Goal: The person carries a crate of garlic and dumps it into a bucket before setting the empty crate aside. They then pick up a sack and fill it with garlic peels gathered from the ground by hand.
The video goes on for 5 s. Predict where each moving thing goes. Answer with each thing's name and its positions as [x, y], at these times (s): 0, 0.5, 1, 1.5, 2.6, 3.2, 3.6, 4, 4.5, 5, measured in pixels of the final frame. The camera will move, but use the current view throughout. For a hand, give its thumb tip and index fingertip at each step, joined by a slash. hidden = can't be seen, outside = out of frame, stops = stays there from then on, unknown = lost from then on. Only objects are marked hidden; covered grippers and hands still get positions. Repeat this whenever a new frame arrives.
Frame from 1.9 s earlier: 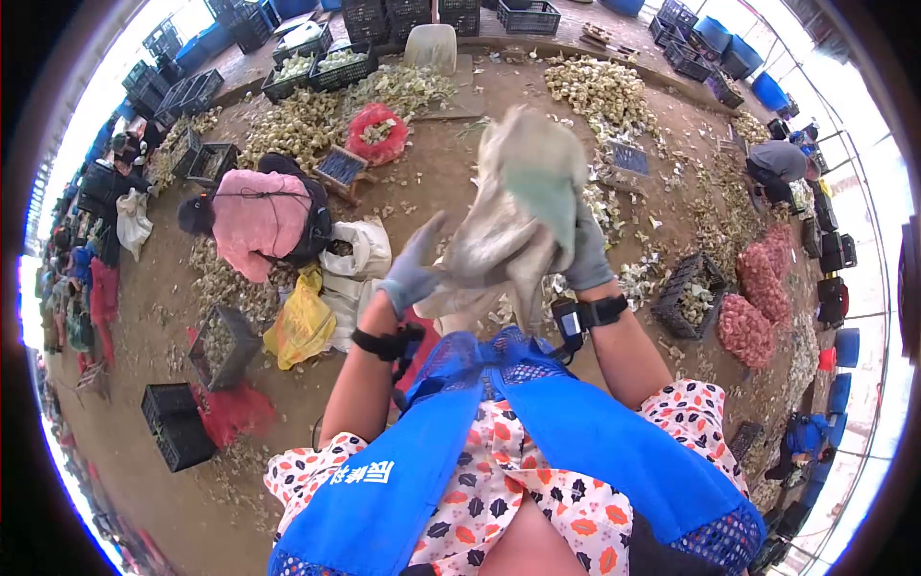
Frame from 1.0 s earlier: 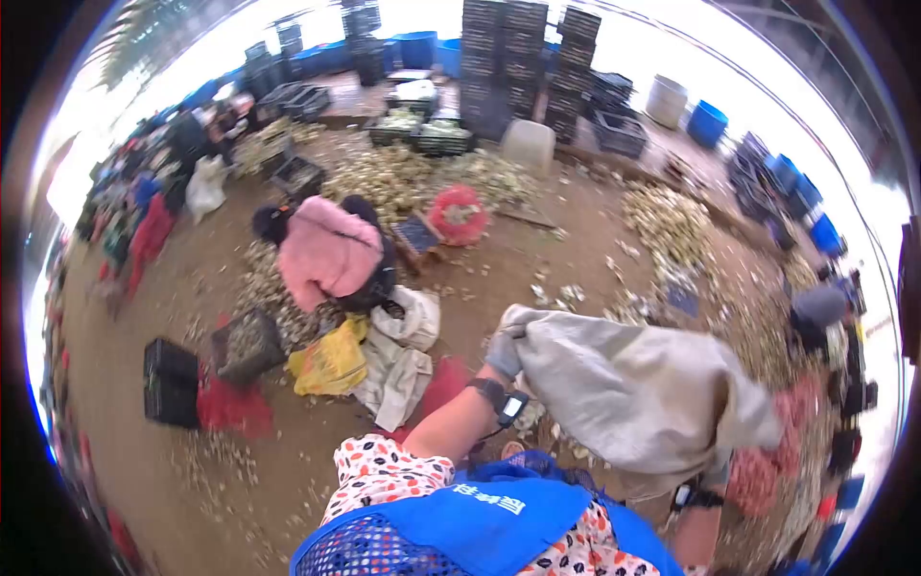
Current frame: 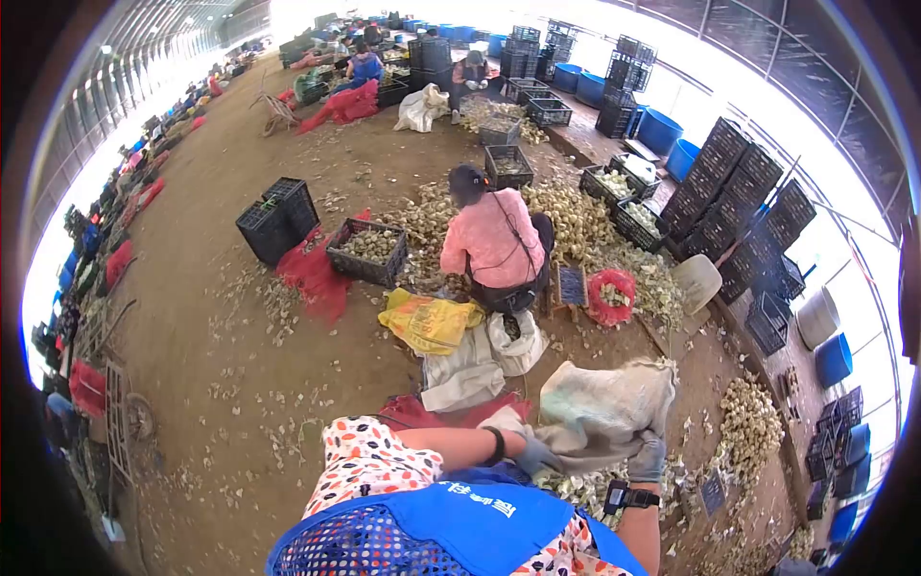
off-white woven sack: [604, 410] [544, 406] [528, 433] [547, 414] [560, 386] [516, 414] [484, 403] [558, 386] [542, 389] [544, 387]
left hand: [537, 475]/[557, 471] [500, 375]/[513, 346] [476, 430]/[511, 408] [531, 398]/[544, 347] [541, 332]/[553, 328] [442, 382]/[462, 378] [451, 346]/[457, 335] [476, 359]/[491, 362] [537, 387]/[548, 344] [480, 380]/[499, 374]
right hand: [642, 432]/[643, 416] [580, 428]/[573, 427] [576, 421]/[565, 420] [602, 392]/[602, 384] [593, 375]/[586, 373] [618, 382]/[595, 378] [543, 418]/[523, 419] [669, 369]/[647, 349] [559, 382]/[531, 364] [639, 357]/[624, 343]

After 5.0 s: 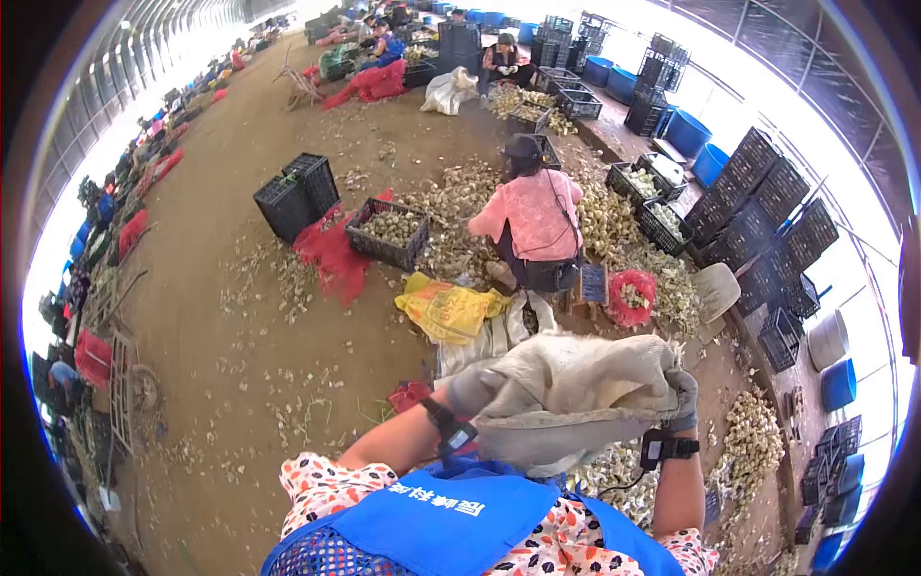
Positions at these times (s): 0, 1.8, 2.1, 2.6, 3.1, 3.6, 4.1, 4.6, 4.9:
off-white woven sack: [573, 396] [520, 410] [505, 423] [589, 395] [570, 415] [565, 400] [535, 412] [467, 400] [444, 427]
left hand: [508, 384]/[527, 379] [481, 366]/[511, 371] [468, 361]/[487, 360] [496, 363]/[506, 355] [508, 411]/[517, 415] [536, 362]/[555, 378] [508, 352]/[521, 358] [430, 388]/[425, 392] [420, 435]/[408, 433]
right hand: [669, 373]/[655, 357] [582, 406]/[574, 386] [560, 436]/[541, 420] [644, 381]/[626, 366] [632, 419]/[619, 402] [615, 442]/[649, 422] [516, 488]/[514, 475] [522, 574]/[523, 572] [554, 575]/[554, 570]

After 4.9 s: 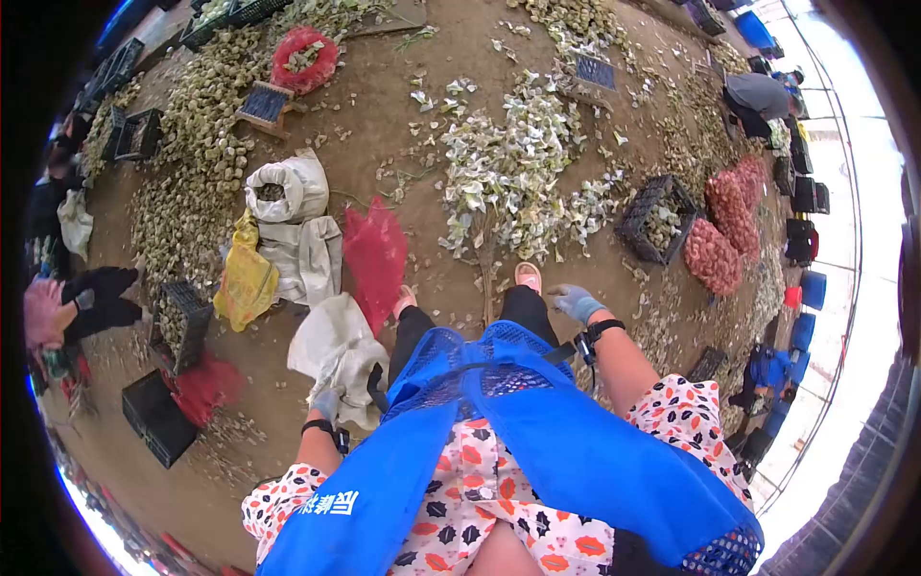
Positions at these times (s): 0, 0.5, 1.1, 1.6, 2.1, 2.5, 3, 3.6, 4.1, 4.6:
off-white woven sack: [338, 353] [445, 349] [493, 348] [485, 403] [469, 413] [473, 343] [525, 352] [614, 318] [517, 287] [443, 245]
left hand: [341, 386]/[340, 391] [467, 400]/[470, 403] [526, 413]/[521, 417] [465, 441]/[463, 436] [441, 412]/[426, 396] [503, 402]/[509, 380] [494, 446]/[500, 407] [614, 346]/[602, 317] [461, 305]/[456, 300] [410, 222]/[398, 212]
right hand: [553, 303]/[549, 296] [622, 239]/[614, 234] [619, 241]/[611, 235] [585, 242]/[581, 236] [494, 362]/[471, 364] [409, 219]/[377, 173] [596, 314]/[576, 310] [583, 270]/[565, 232] [531, 212]/[521, 209] [491, 213]/[488, 214]

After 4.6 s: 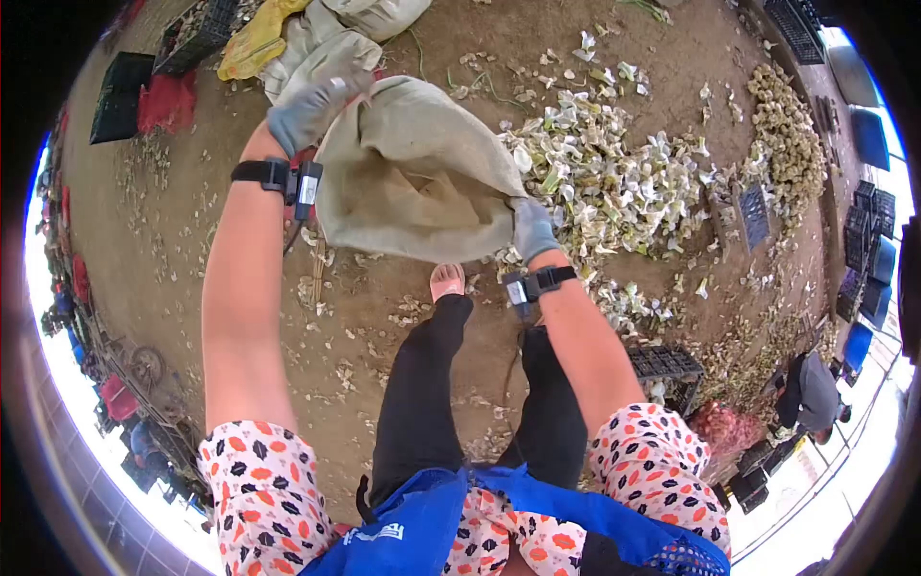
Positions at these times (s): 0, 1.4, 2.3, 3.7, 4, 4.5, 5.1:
off-white woven sack: [414, 173] [433, 177] [440, 189] [440, 187] [449, 205] stops
left hand: [361, 83]/[371, 61] [418, 159]/[414, 137] [428, 236]/[426, 229] [453, 244]/[461, 236] [502, 243]/[516, 232] [577, 204]/[570, 179] [521, 263]/[500, 252]
right hand: [508, 201]/[504, 198] [512, 215]/[509, 202] [469, 175]/[461, 154] [485, 222]/[477, 206] [556, 210]/[550, 197] [728, 277]/[731, 271] [642, 184]/[660, 172]

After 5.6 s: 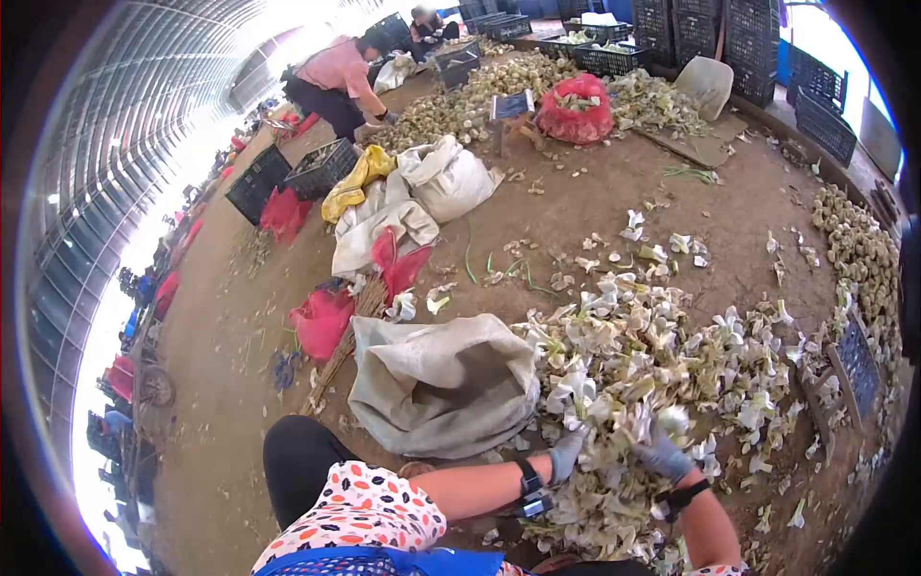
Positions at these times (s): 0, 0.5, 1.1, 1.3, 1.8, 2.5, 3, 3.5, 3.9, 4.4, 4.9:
off-white woven sack: [443, 383] [443, 383] [443, 383] [443, 383] [443, 383] [442, 385] [420, 368] [432, 371] [440, 367] stops
bunch of garlic peels: [616, 432] [617, 417] [604, 408] [601, 409] [627, 409] [580, 422] [473, 408] [452, 394] stops
bunch of garlic peels: hidden hidden hidden hidden hidden hidden hidden hidden [636, 392] [636, 392] [617, 355]
left hand: [595, 417]/[600, 432] [615, 426]/[622, 434] [376, 336]/[382, 316] [359, 375]/[343, 350] [382, 359]/[370, 312] [396, 347]/[404, 343] [413, 392]/[419, 367] [373, 356]/[387, 350] [348, 302]/[347, 277] [564, 328]/[548, 300] [592, 323]/[579, 320]
right hand: [629, 449]/[648, 413] [595, 462]/[627, 426] [584, 455]/[625, 427] [598, 436]/[618, 416] [628, 438]/[637, 425] [621, 446]/[608, 432] [489, 387]/[480, 387] [462, 410]/[469, 394] [706, 465]/[716, 457] [767, 431]/[786, 441] [665, 331]/[677, 319]

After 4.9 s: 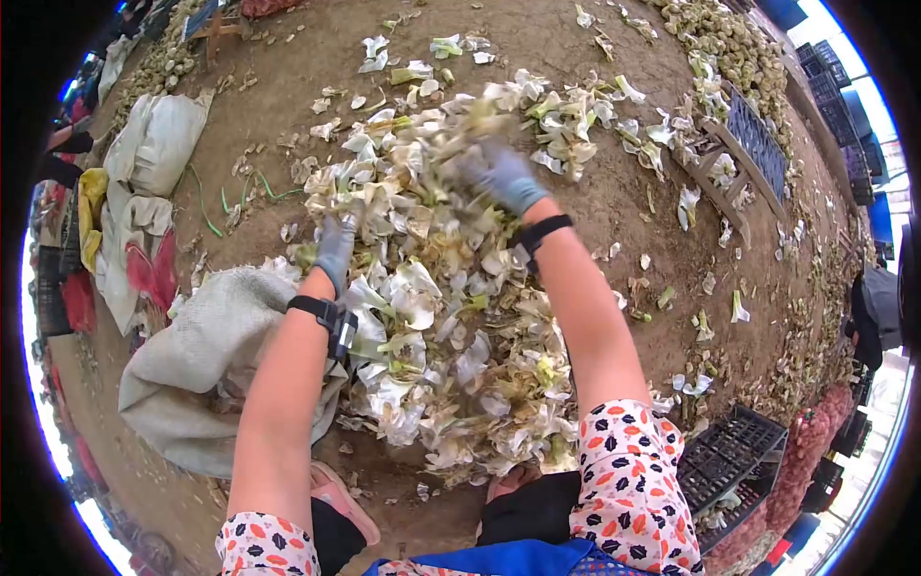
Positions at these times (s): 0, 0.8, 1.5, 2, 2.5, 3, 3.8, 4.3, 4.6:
off-white woven sack: [216, 367] [216, 367] [216, 367] [216, 367] [216, 367] [216, 367] [214, 400] [196, 427] [199, 418]
bunch of garlic peels: [424, 209] [453, 351] [487, 335] [461, 303] [465, 288] [465, 279] [477, 237] [312, 329] hidden
left hand: [355, 205]/[344, 205] [450, 440]/[433, 403] [450, 395]/[429, 380] [453, 403]/[464, 396] [275, 470]/[289, 424] [261, 470]/[255, 455] [196, 445]/[199, 432] [200, 479]/[198, 455] [233, 496]/[242, 475]
right hand: [460, 166]/[474, 140] [481, 454]/[475, 411] [516, 407]/[532, 360] [451, 439]/[456, 373] [469, 425]/[457, 383] [469, 419]/[450, 362] [469, 334]/[469, 279] [264, 445]/[235, 425] [203, 403]/[190, 379]

